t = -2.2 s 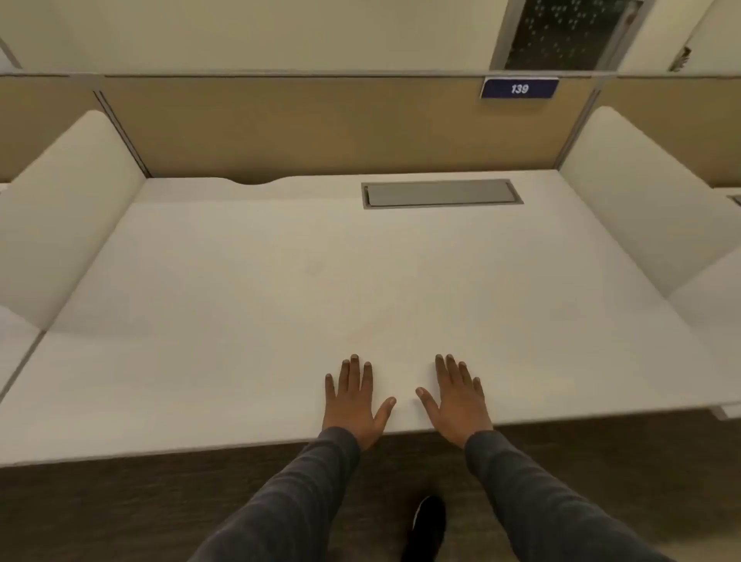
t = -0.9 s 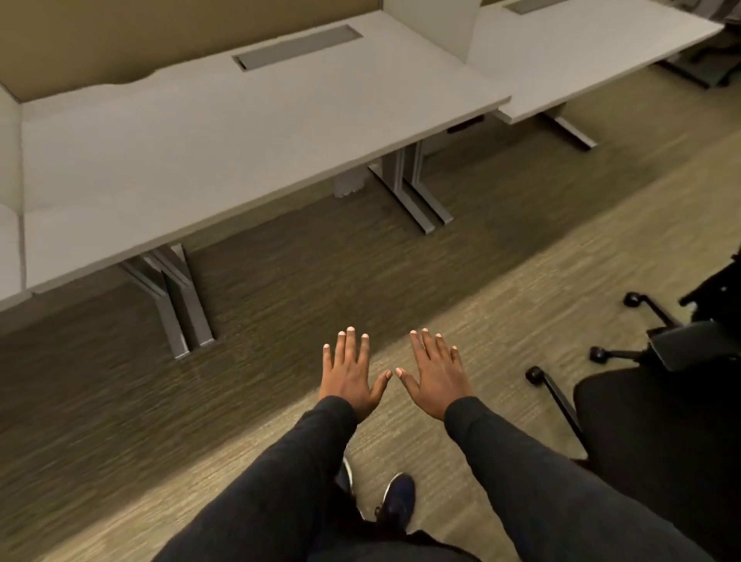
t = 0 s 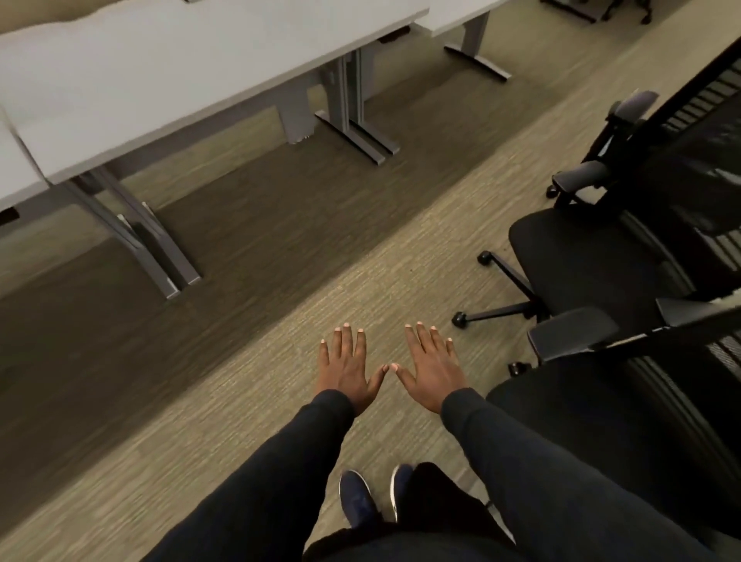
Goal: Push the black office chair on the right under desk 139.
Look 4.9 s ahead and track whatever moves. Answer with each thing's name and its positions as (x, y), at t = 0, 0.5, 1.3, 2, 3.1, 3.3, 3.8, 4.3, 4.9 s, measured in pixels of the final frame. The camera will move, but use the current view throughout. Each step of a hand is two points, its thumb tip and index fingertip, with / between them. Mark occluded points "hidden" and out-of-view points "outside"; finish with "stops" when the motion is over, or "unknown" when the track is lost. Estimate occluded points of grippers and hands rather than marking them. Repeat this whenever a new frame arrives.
black mesh-back office chair: (637, 429) (637, 429) (637, 429) (637, 429) (631, 405) (624, 406) (583, 435) (536, 445) (482, 437)
left hand: (386, 363)/(358, 330) (472, 432)/(426, 385) outside outside outside outside outside outside outside
right hand: (395, 362)/(410, 325) (476, 429)/(485, 379) outside outside outside outside outside outside outside

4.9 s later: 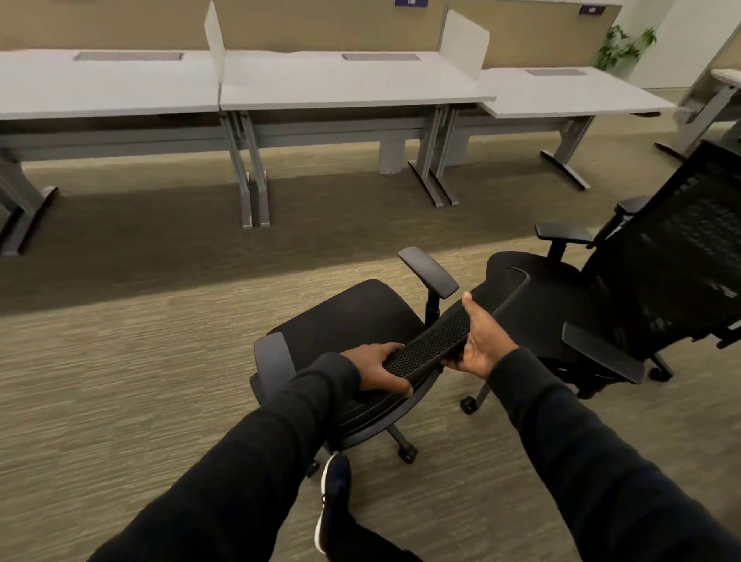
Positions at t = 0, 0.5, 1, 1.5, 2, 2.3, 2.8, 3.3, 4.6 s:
black mesh-back office chair: (376, 359) (330, 295) (302, 261) (255, 234) (218, 205) (192, 188) (142, 185) (107, 178) (100, 162)
left hand: (411, 389)/(407, 346) (351, 293)/(352, 268) (279, 237)/(292, 221) (175, 192)/(206, 189) (133, 159)/(143, 159) (99, 138)/(113, 142) (22, 131)/(45, 133) outside/(7, 125) (16, 99)/(18, 97)
right hand: (462, 294)/(444, 318) (394, 228)/(438, 225) (341, 179)/(377, 172) (287, 155)/(313, 173) (210, 129)/(247, 148) (171, 110)/(209, 130) (88, 110)/(133, 129) (52, 102)/(94, 120) (75, 83)/(102, 81)

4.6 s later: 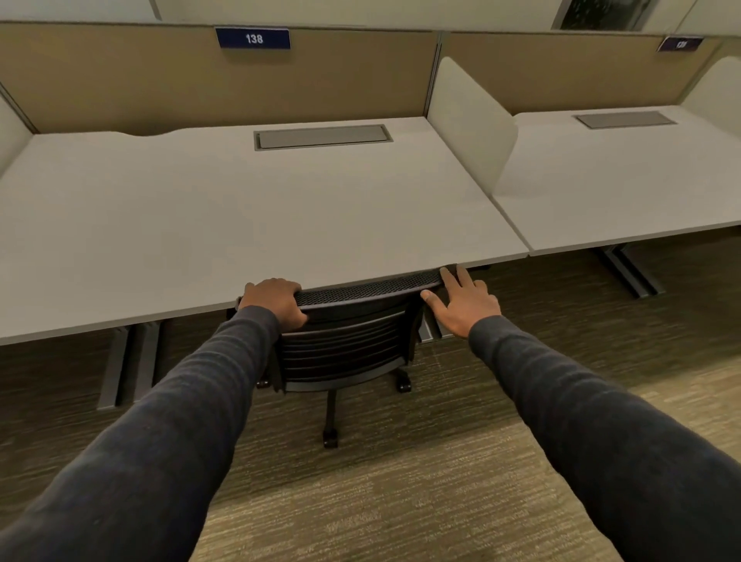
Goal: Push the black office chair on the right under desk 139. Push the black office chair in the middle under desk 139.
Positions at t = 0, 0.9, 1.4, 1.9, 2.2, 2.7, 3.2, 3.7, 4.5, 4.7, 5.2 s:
black mesh-back office chair: (344, 342) (310, 305) stops
left hand: (303, 314)/(298, 304) (572, 445)/(559, 384) outside outside outside outside outside outside outside outside outside
right hand: (424, 293)/(443, 271) (660, 482)/(668, 439) outside outside outside outside outside outside outside outside outside

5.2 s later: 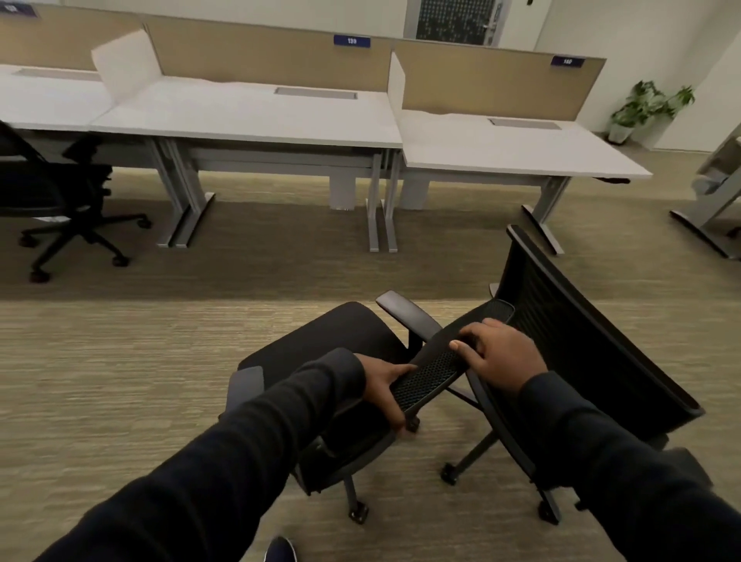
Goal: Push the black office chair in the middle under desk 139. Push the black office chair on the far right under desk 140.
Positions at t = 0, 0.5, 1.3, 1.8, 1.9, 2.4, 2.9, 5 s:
black mesh-back office chair: (359, 388) (326, 349) (311, 275) (314, 239) (314, 233) (314, 215) (319, 208) (328, 200)
black slatted-back office chair: (585, 382) (585, 382) (585, 382) (585, 382) hidden hidden hidden (573, 267)
left hand: (402, 430)/(417, 369) (303, 335)/(336, 306) (266, 209)/(286, 205) (281, 161)/(280, 163) (281, 154)/(281, 157) (279, 126)/(281, 129) (280, 119)/(279, 120) (508, 245)/(532, 234)
right hand: (453, 343)/(462, 333) (377, 292)/(396, 274) (314, 190)/(343, 186) (312, 145)/(339, 148) (311, 139)/(338, 142) (306, 117)/(332, 122) (307, 111)/(330, 116) (510, 222)/(541, 222)

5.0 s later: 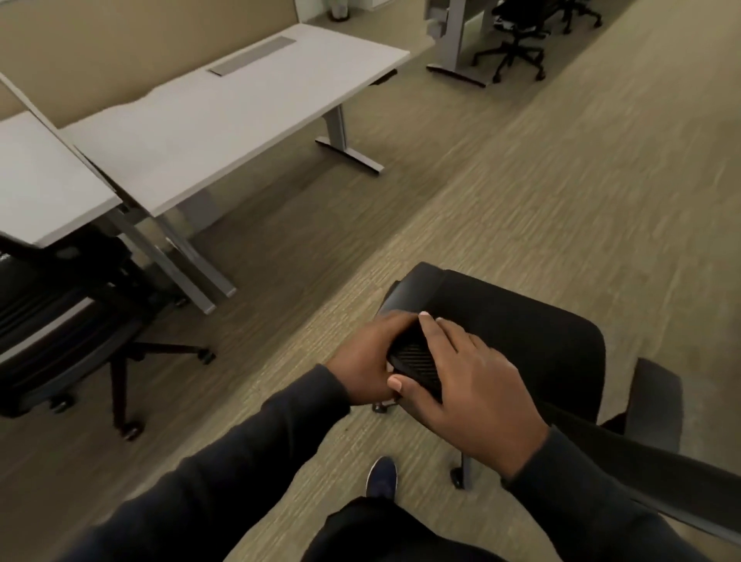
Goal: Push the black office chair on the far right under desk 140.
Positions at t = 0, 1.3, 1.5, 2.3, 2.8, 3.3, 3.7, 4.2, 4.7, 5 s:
black slatted-back office chair: (533, 388) (487, 299) (474, 269) (425, 190) (387, 168) (360, 162) (341, 166) (325, 160) (322, 144) (322, 144)
left hand: (402, 373)/(416, 322) (528, 282)/(506, 274) (521, 222)/(495, 219) (455, 101)/(443, 100) (405, 69)/(394, 68) (345, 67)/(337, 63) (316, 65)/(309, 60) (311, 53)/(302, 49) (324, 58)/(301, 38) (352, 84)/(329, 60)
right hand: (393, 378)/(423, 311) (570, 286)/(575, 270) (550, 231)/(547, 212) (481, 97)/(474, 85) (426, 61)/(417, 51) (365, 56)/(359, 46) (337, 53)/(333, 43) (329, 45)/(322, 36) (340, 54)/(332, 23) (362, 84)/(356, 54)

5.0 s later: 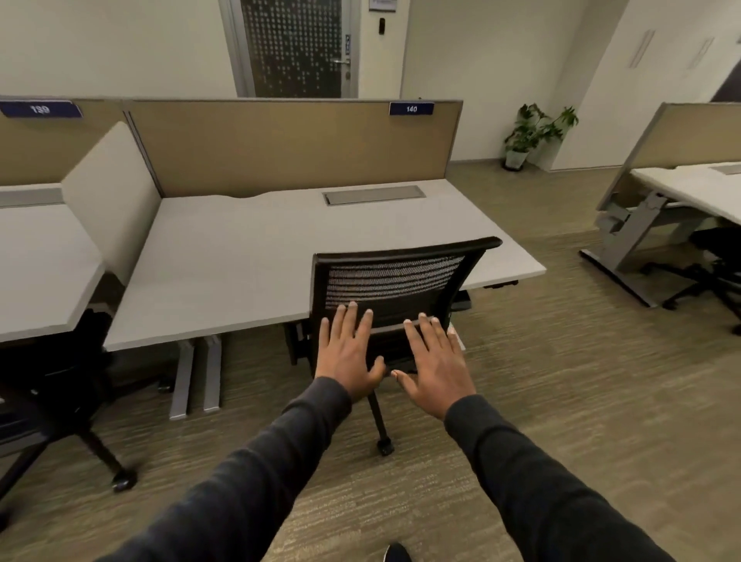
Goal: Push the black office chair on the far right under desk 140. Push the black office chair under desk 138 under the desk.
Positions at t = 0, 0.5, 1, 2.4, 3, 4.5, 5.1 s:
left hand: (382, 359)/(367, 310) (258, 489)/(253, 417) outside/(19, 487) unknown
right hand: (394, 371)/(411, 320) (283, 493)/(325, 428) outside/(74, 512) unknown

